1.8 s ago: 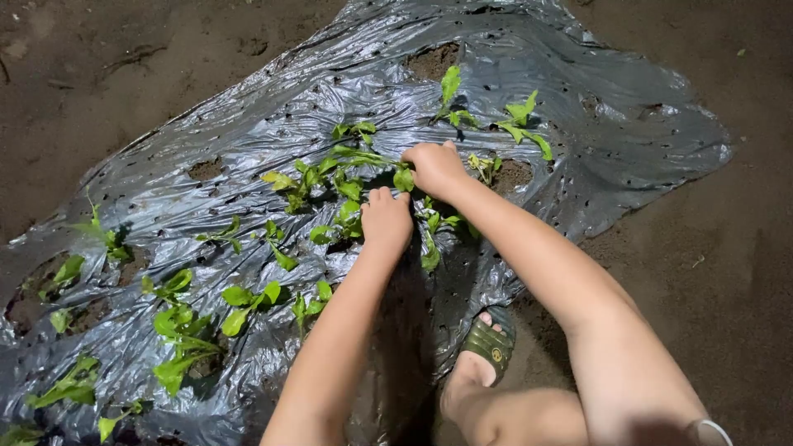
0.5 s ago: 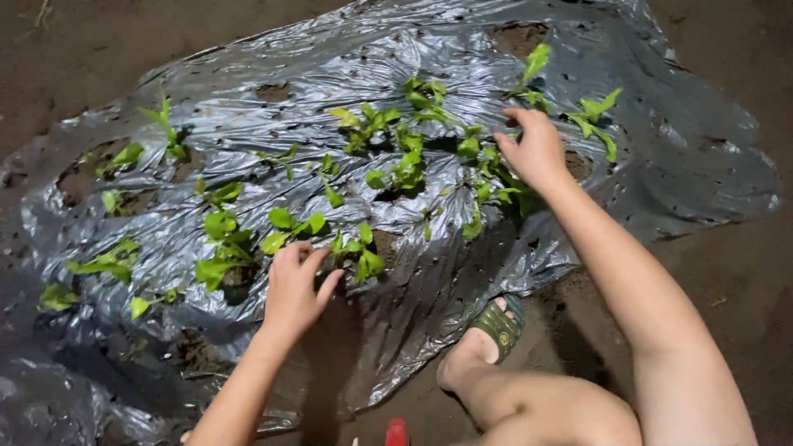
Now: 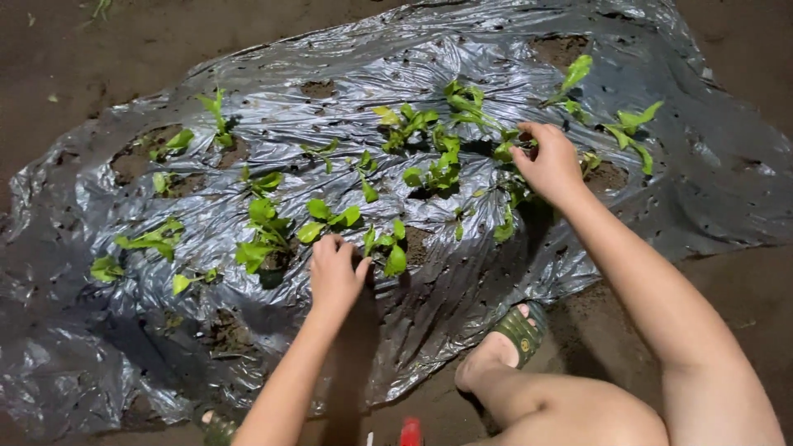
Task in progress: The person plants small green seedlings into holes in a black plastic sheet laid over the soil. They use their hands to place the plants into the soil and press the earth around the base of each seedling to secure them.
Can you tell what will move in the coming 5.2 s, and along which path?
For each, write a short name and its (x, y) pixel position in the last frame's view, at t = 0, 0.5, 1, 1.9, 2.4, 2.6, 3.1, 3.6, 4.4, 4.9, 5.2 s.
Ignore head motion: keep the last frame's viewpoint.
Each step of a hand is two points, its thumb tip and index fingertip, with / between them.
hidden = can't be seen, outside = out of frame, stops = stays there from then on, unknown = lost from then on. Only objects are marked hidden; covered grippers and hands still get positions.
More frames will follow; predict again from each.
small green seedling: (380, 240) (378, 228) (384, 223) (393, 223) (392, 226) (389, 224) (508, 97) (656, 52) (612, 36) stops
left hand: (366, 263)/(353, 258) (363, 248)/(355, 248) (386, 245)/(387, 242) (397, 244)/(394, 242) (389, 243)/(385, 246) (384, 240)/(378, 245) (416, 282)/(411, 274) (440, 312)/(437, 289) (540, 83)/(548, 64) (542, 60)/(548, 63) (552, 64)/(551, 68)
right hand: (513, 150)/(519, 126) (463, 169)/(460, 140) (399, 258)/(399, 246) (402, 253)/(404, 246) (403, 250)/(406, 250) (401, 249)/(409, 249) (505, 132)/(504, 135) (617, 64)/(618, 70) (589, 33)/(593, 31) (586, 48)/(590, 45) (591, 44)/(592, 43)

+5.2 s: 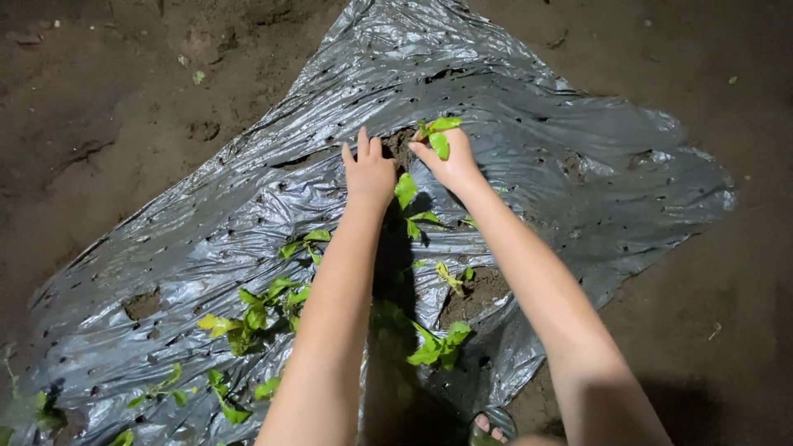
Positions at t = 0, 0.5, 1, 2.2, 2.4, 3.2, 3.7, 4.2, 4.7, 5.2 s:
small green seedling: (435, 133) (436, 130) (399, 151) (398, 157) (394, 158) (394, 142) stops
left hand: (390, 170)/(394, 168) (380, 176)/(387, 164) (351, 188)/(368, 175) (370, 190)/(382, 178) (373, 190)/(385, 175) (368, 200)/(385, 173) (287, 294)/(292, 255) outside outside outside
right hand: (415, 144)/(416, 141) (410, 151)/(415, 142) (400, 166)/(405, 156) (403, 162)/(400, 153) (399, 161)/(396, 153) (401, 158)/(397, 138) (409, 131)/(430, 99) (381, 193)/(401, 161) outside outside

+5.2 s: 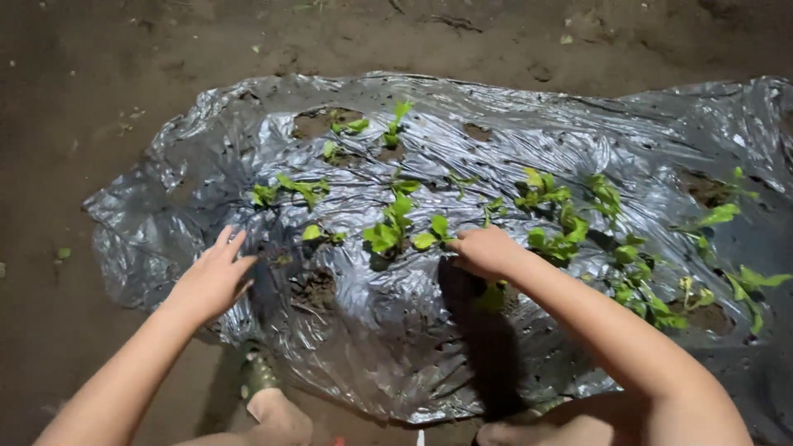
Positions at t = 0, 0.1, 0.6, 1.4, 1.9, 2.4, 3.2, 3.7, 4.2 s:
left hand: (249, 283)/(250, 262) (232, 296)/(235, 273) (234, 315)/(234, 297) (336, 206)/(349, 206) (380, 184)/(386, 190) (384, 194)/(382, 197) (282, 179)/(280, 175) (244, 210)/(251, 184) (246, 199)/(251, 197)
right hand: (456, 262)/(456, 250) (449, 252)/(446, 237) (422, 201)/(417, 181) (389, 172)/(390, 170) (392, 170)/(388, 161) (384, 172)/(381, 164) (379, 181)/(375, 155) (283, 229)/(281, 219) (267, 248)/(273, 218)

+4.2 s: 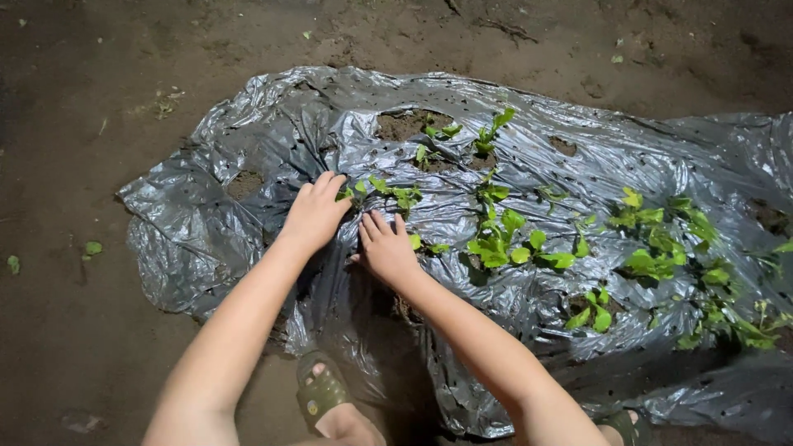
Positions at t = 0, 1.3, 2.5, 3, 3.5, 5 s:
left hand: (342, 205)/(348, 202) (421, 240)/(420, 234) (491, 261)/(499, 226) (491, 265)/(502, 235) (481, 255)/(490, 248) (483, 250)/(493, 243)
right hand: (355, 257)/(360, 225) (418, 291)/(426, 262) (491, 290)/(496, 278) (505, 282)/(502, 258) (501, 280)/(493, 255) (483, 287)/(482, 286)

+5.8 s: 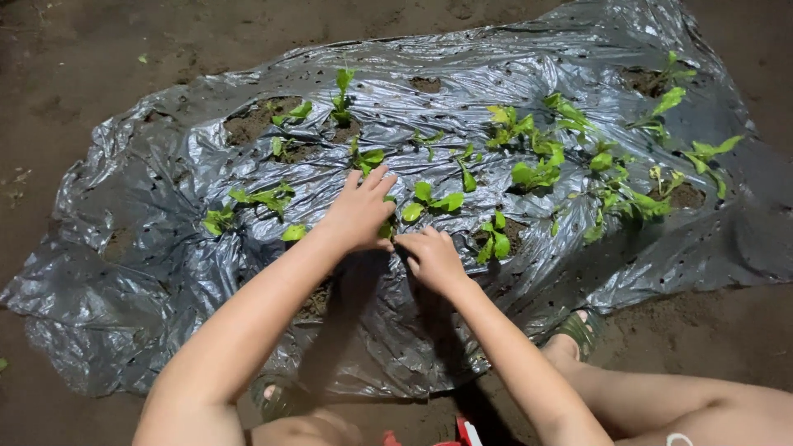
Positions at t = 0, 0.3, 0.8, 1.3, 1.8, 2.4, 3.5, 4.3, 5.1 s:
left hand: (388, 252)/(387, 211) (414, 237)/(408, 208) (412, 230)/(408, 207) (410, 230)/(407, 208) (425, 241)/(427, 216) (492, 246)/(493, 236) (474, 265)/(468, 249) (466, 180)/(476, 169) (441, 160)/(444, 150)
right hand: (410, 257)/(395, 242) (435, 247)/(428, 223) (436, 247)/(432, 226) (434, 230)/(425, 218) (496, 230)/(481, 216) (551, 241)/(525, 232) (514, 261)/(496, 255) (539, 238)/(524, 214) (456, 216)/(456, 180)

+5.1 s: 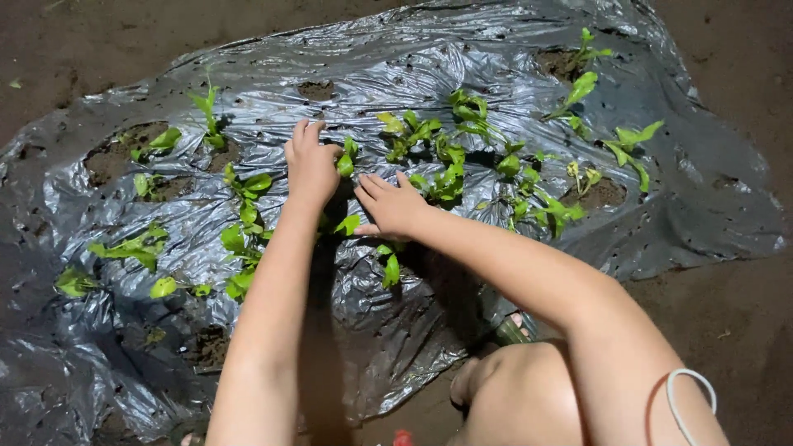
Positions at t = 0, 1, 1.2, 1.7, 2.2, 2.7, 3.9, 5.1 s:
left hand: (340, 167)/(341, 156) (349, 189)/(346, 174) (440, 199)/(437, 187) (499, 258)/(511, 231) (512, 229)/(507, 225) (510, 216)/(504, 215) (591, 191)/(601, 186) (566, 214)/(595, 209)
right hand: (353, 233)/(356, 189) (515, 151)/(520, 110) (590, 178)/(591, 155) (543, 272)/(537, 246) (527, 257)/(523, 230) (522, 257)/(519, 234) (617, 214)/(621, 177) (603, 209)/(594, 188)

